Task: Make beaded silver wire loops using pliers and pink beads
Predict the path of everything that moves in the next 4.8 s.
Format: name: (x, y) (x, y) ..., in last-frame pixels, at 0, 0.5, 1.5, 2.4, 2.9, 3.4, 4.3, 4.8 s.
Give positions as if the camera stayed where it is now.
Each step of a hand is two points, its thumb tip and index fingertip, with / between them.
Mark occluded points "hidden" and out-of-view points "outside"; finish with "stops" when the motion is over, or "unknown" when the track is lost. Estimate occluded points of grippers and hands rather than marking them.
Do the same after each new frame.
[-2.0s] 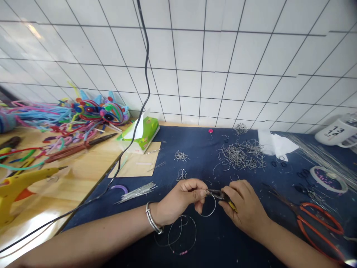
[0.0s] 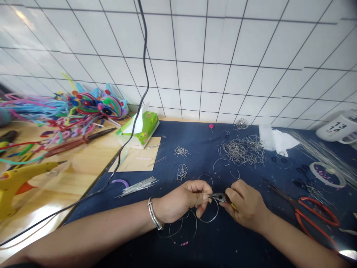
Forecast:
yellow-handled pliers: (223, 197) (224, 192) (227, 186) (225, 187) (221, 189) (221, 191) (232, 175) (230, 177)
small silver wire loop: (208, 209) (208, 199) (203, 189) (204, 188) (204, 187) (205, 188) (206, 182) (205, 185)
left hand: (210, 197)/(209, 200) (210, 189)/(209, 196) (199, 180)/(203, 183) (198, 184)/(200, 189) (199, 186)/(200, 193) (202, 190)/(202, 193) (202, 174)/(204, 178) (208, 177)/(206, 177)
right hand: (224, 201)/(227, 196) (223, 198)/(226, 189) (227, 191)/(230, 180) (224, 193)/(228, 182) (224, 196)/(227, 185) (226, 197)/(228, 187) (235, 183)/(238, 177) (233, 194)/(233, 173)

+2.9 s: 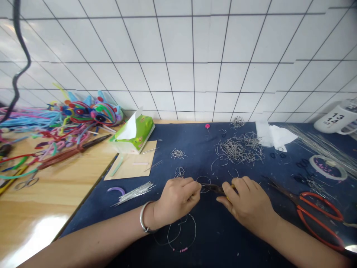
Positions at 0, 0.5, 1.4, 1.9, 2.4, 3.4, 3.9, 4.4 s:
yellow-handled pliers: (220, 190) (220, 192) (230, 175) (229, 176) (232, 177) stops
small silver wire loop: (200, 189) (201, 190) (202, 184) (202, 187) (195, 199) (184, 194) (185, 193) (184, 201)
left hand: (196, 189)/(197, 196) (199, 192)/(200, 195) (198, 176)/(200, 180) (205, 179)/(203, 179) (193, 189)/(192, 188) (183, 191)/(184, 196) (179, 184)/(181, 192) (183, 190)/(180, 203)
right hand: (222, 198)/(225, 185) (223, 198)/(225, 187) (233, 182)/(236, 176) (232, 194)/(230, 172) (222, 202)/(217, 205) (190, 190)/(193, 195) (192, 190)/(197, 196) (187, 196)/(188, 203)

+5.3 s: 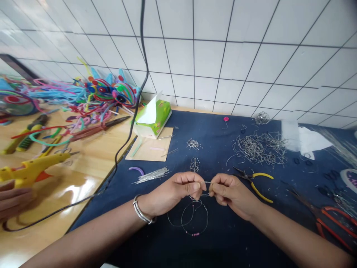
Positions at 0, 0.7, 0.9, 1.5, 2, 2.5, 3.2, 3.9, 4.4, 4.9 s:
small silver wire loop: (207, 189) (204, 192) (204, 193) (204, 194) (208, 190) (206, 191) (206, 198) (207, 197) (205, 199) (210, 188)
left hand: (201, 184)/(205, 189) (200, 183)/(202, 188) (201, 186)/(203, 191) (202, 187)/(203, 194) (204, 185)/(208, 190) (202, 185)/(203, 191) (204, 190)/(204, 197) (204, 188)/(205, 196) (205, 188)/(204, 198) (202, 185)/(208, 188)
right hand: (213, 186)/(212, 191) (210, 191)/(209, 198) (209, 192)/(208, 195) (211, 193)/(210, 199) (214, 184)/(214, 187) (213, 187)/(212, 190) (210, 190)/(210, 197) (212, 190)/(212, 196) (210, 192)/(210, 201) (217, 181)/(215, 188)

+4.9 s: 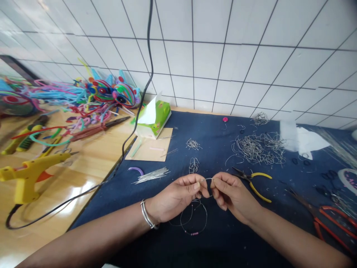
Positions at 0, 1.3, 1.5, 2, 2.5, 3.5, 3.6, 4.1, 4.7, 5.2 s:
small silver wire loop: (208, 187) (208, 185) (207, 186) (206, 193) (207, 194) (207, 199) (207, 199) (208, 185) stops
left hand: (201, 184)/(206, 187) (201, 184)/(206, 186) (199, 182)/(203, 187) (202, 184)/(207, 191) (201, 183)/(205, 192) (204, 191)/(208, 200) (205, 189)/(208, 198) (204, 188)/(207, 187) (202, 185)/(208, 186) (204, 178)/(207, 184)
right hand: (215, 180)/(214, 187) (215, 179)/(213, 185) (214, 181)/(212, 188) (212, 186)/(209, 192) (212, 189)/(212, 194) (212, 196)/(213, 207) (211, 194)/(214, 204) (217, 177)/(217, 189) (215, 181)/(212, 185) (215, 180)/(211, 184)

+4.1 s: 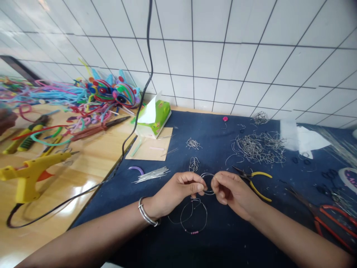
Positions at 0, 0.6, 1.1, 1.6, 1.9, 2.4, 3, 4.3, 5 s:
yellow-handled pliers: (247, 176) (247, 176) (247, 176) (247, 176) (247, 176) (247, 176) (247, 176) (249, 178) (256, 181)
small silver wire loop: (208, 184) (207, 186) (207, 185) (208, 185) (208, 186) (207, 188) (210, 190) (228, 207) (228, 207)
small silver wire loop: hidden hidden hidden hidden (207, 186) (207, 186) hidden (207, 192) (219, 186)
left hand: (204, 187)/(207, 186) (202, 184)/(208, 185) (204, 177)/(206, 183) (203, 176)/(204, 182) (188, 155)/(192, 159) (190, 160)/(191, 156) (201, 179)/(204, 181) (213, 184)/(212, 185) (222, 179)/(226, 180)
right hand: (217, 176)/(217, 188) (215, 180)/(212, 185) (215, 180)/(211, 183) (216, 180)/(213, 182) (224, 168)/(220, 171) (213, 186)/(214, 185) (216, 183)/(216, 186) (256, 200)/(253, 177) (265, 193)/(263, 187)

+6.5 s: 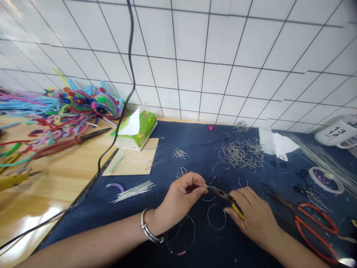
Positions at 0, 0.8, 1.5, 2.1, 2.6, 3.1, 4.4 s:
yellow-handled pliers: (227, 197) (226, 199) (226, 200) (227, 202) (231, 201) (227, 203) (229, 207)
small silver wire loop: (206, 191) (211, 194) (210, 191) (212, 192) (212, 197) (213, 193) (216, 200)
left hand: (205, 188)/(205, 186) (208, 191)/(206, 187) (208, 191)/(206, 186) (209, 193)/(210, 196) (208, 195)/(209, 199) (212, 193)/(210, 197) (210, 196)/(208, 201)
right hand: (228, 209)/(230, 196) (226, 212)/(226, 199) (226, 212)/(226, 200) (225, 213)/(227, 205) (230, 213)/(232, 204) (226, 215)/(227, 207) (228, 217)/(229, 208)

